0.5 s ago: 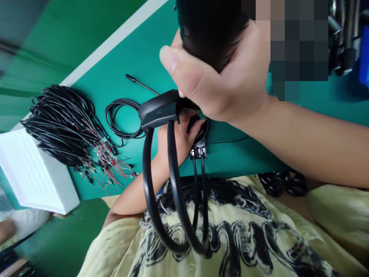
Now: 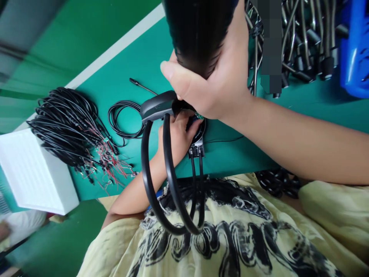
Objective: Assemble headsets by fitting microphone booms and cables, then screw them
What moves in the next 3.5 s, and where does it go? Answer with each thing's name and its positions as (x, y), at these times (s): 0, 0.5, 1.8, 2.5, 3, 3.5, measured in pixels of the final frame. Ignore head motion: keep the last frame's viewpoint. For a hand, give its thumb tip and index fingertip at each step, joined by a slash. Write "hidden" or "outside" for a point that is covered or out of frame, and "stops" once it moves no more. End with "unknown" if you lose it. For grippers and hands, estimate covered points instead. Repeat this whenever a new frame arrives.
black headset with blue earcup interior: (174, 150) (179, 145) (197, 140) (194, 138) (180, 126) (178, 128)
left hand: (200, 120)/(193, 115) (199, 121)/(192, 115) (157, 140)/(162, 131) (183, 131)/(183, 122) (190, 133)/(180, 100) (191, 135)/(180, 101)

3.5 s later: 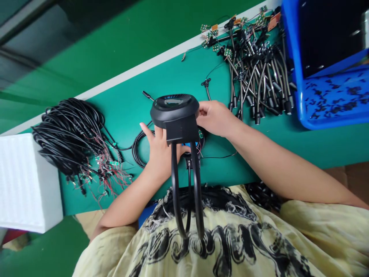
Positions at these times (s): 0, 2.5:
left hand: (191, 149)/(185, 119) (279, 179)/(282, 174)
right hand: (190, 118)/(195, 121) outside

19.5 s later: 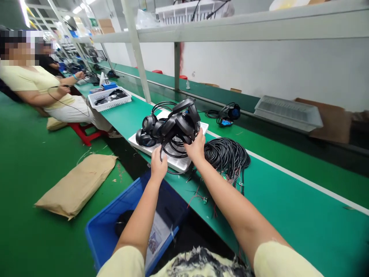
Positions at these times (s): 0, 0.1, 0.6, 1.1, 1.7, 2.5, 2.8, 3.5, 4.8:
black headset with blue earcup interior: hidden hidden (172, 154) (190, 173) outside (323, 251) (313, 257) (348, 257) (340, 252)
flexible microphone boom: outside outside outside outside outside outside outside (342, 228) (347, 242)
left hand: (165, 154)/(161, 145) (164, 154)/(162, 146) (157, 156)/(156, 150) (170, 174)/(168, 166) outside (316, 256)/(321, 251) (312, 259)/(307, 253) (363, 249)/(348, 255) outside
right hand: (186, 144)/(201, 128) (185, 145)/(202, 128) (187, 134)/(201, 124) (219, 171)/(228, 147) outside outside/(331, 270) outside outside outside

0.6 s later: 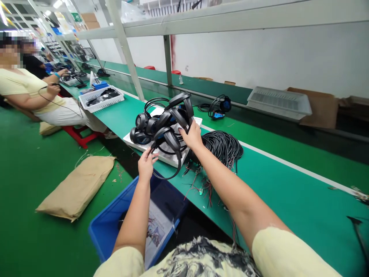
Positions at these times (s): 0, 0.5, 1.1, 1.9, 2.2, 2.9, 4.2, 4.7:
black headset with blue earcup interior: (167, 150) (184, 167) outside (306, 227) (298, 233) (326, 230) (320, 226) (319, 227)
flexible microphone boom: (359, 239) (359, 239) (359, 239) (359, 239) (351, 225) (325, 205) (329, 218) (327, 218)
left hand: (152, 153)/(151, 148) (164, 169)/(163, 162) (363, 237)/(351, 246) (300, 232)/(305, 227) (297, 235)/(293, 230) (339, 221)/(327, 228) (349, 250)/(349, 243) (342, 248)/(346, 243)
right hand: (180, 130)/(193, 119) (210, 163)/(218, 140) outside (324, 270)/(312, 242) (358, 232)/(355, 221) outside/(349, 210) (356, 251)/(351, 249) (354, 259)/(347, 246)

